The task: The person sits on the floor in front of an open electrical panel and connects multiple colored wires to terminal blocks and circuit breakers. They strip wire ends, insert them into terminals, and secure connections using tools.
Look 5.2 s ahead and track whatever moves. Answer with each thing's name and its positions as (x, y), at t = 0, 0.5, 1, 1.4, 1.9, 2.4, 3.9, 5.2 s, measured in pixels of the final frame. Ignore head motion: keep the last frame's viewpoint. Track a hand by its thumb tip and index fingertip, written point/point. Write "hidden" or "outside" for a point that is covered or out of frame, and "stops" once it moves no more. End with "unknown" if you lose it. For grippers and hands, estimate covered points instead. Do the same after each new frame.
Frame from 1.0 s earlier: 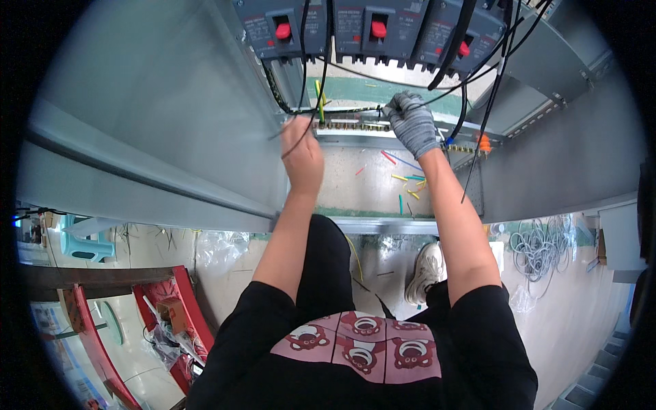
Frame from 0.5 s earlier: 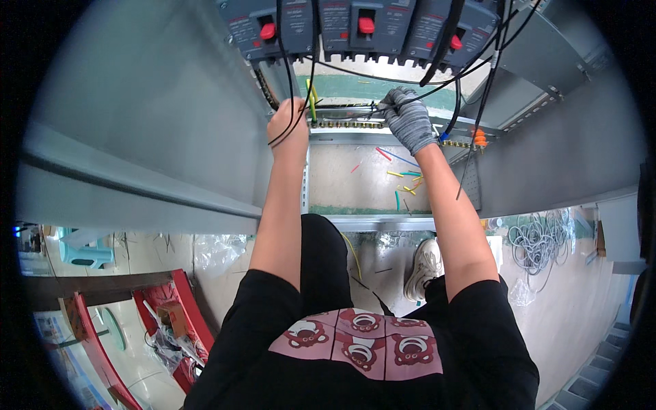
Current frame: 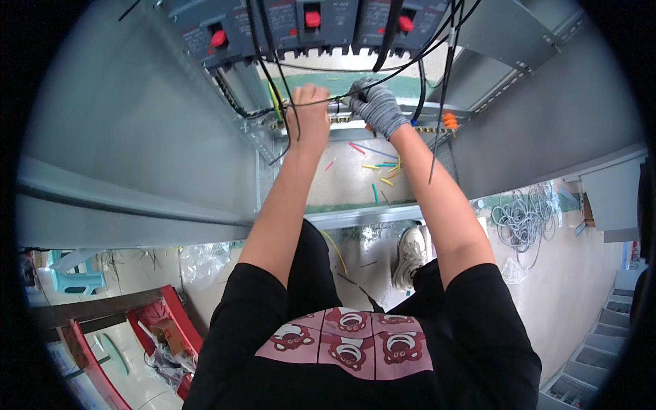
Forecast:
right hand: (345, 101)/(352, 97) (345, 97)/(348, 90) (330, 91)/(329, 82) (342, 101)/(346, 95) (340, 100)/(343, 95) (337, 98)/(341, 97) (342, 97)/(341, 95) (338, 104)/(337, 98)

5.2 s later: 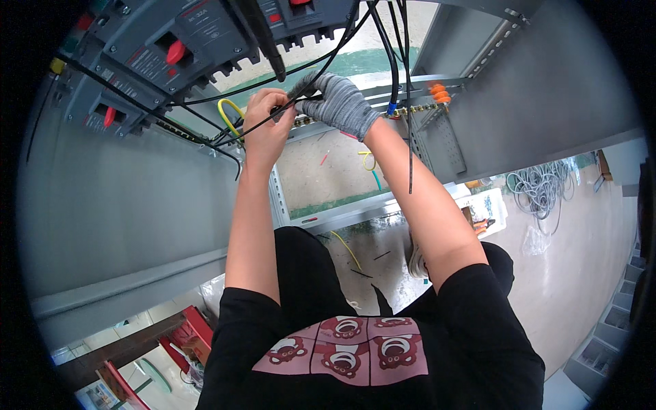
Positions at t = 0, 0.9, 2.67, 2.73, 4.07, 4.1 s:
left hand: (290, 111)/(285, 107) (301, 96)/(295, 89) (297, 105)/(291, 99) (298, 104)/(291, 100) (294, 92)/(288, 90) (292, 92)/(288, 90)
right hand: (299, 104)/(298, 96) (305, 86)/(303, 80) (305, 95)/(296, 84) (305, 95)/(297, 84) (307, 99)/(305, 90) (308, 99)/(304, 89)

